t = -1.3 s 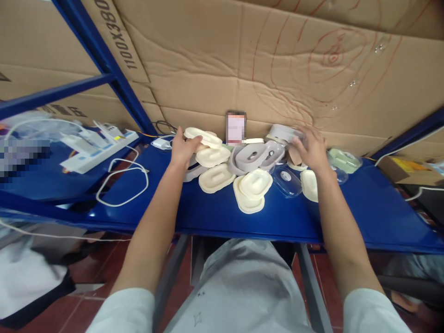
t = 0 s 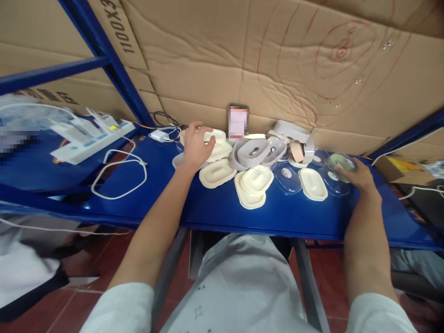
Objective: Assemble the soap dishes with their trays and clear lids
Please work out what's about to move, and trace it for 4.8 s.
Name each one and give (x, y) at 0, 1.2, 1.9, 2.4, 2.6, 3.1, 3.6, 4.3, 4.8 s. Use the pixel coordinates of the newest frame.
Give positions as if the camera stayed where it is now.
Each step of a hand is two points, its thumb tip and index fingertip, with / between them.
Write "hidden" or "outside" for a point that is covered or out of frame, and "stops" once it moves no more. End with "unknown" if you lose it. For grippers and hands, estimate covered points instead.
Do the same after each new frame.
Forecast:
green soap dish: (341, 164) (179, 118) (201, 115) (212, 134) (214, 133) (214, 132) (204, 150) (208, 151) (208, 151)
cream oval tray: (214, 138) hidden (198, 133) (209, 159) (209, 158) (198, 146) (190, 129) stops
cream oval tray: (257, 179) (257, 179) (257, 179) (257, 179) (257, 179) (257, 179) (257, 179) (257, 188) (265, 189)
cream oval tray: (249, 194) (249, 194) (249, 194) (249, 194) (249, 194) (249, 194) (249, 194) (258, 212) (257, 214)
right hand: (336, 168)/(349, 161) (185, 138)/(184, 122) (201, 126)/(204, 128) (206, 149)/(210, 143) (207, 147)/(213, 142) (211, 148)/(214, 140) (214, 161)/(207, 153) (260, 232)/(261, 219) (282, 198)/(277, 190)

